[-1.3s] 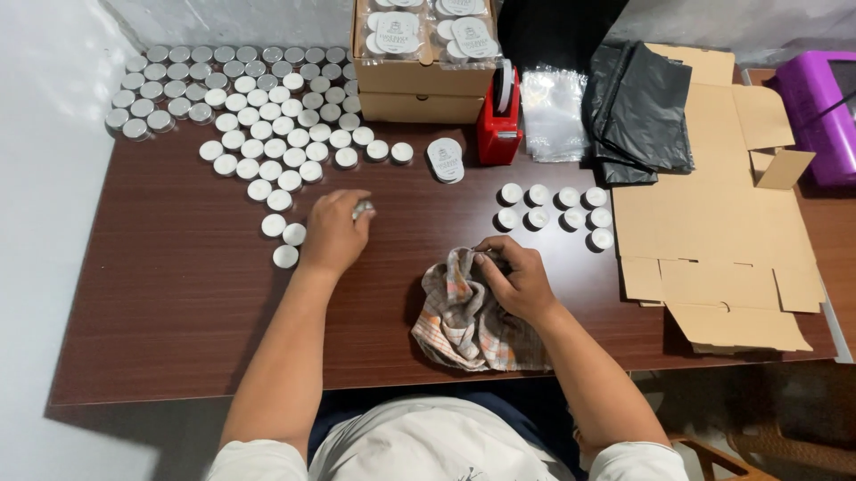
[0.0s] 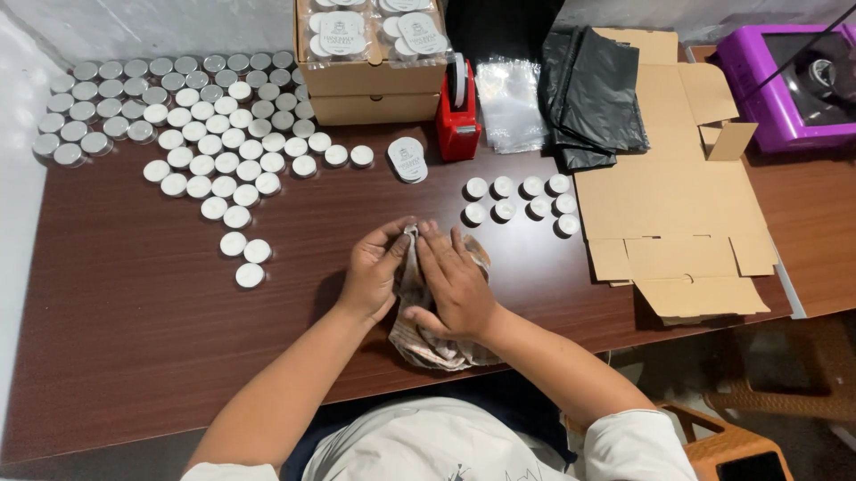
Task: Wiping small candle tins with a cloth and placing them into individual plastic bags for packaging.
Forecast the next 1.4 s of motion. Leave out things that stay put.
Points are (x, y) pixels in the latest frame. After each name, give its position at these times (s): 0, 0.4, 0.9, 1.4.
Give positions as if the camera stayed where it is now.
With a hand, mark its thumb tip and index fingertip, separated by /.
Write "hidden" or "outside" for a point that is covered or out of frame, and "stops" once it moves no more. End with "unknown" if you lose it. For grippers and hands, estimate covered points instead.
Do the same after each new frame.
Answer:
right hand: (401, 317)/(414, 239) (407, 305)/(427, 223) (402, 309)/(421, 225) (409, 295)/(425, 219)

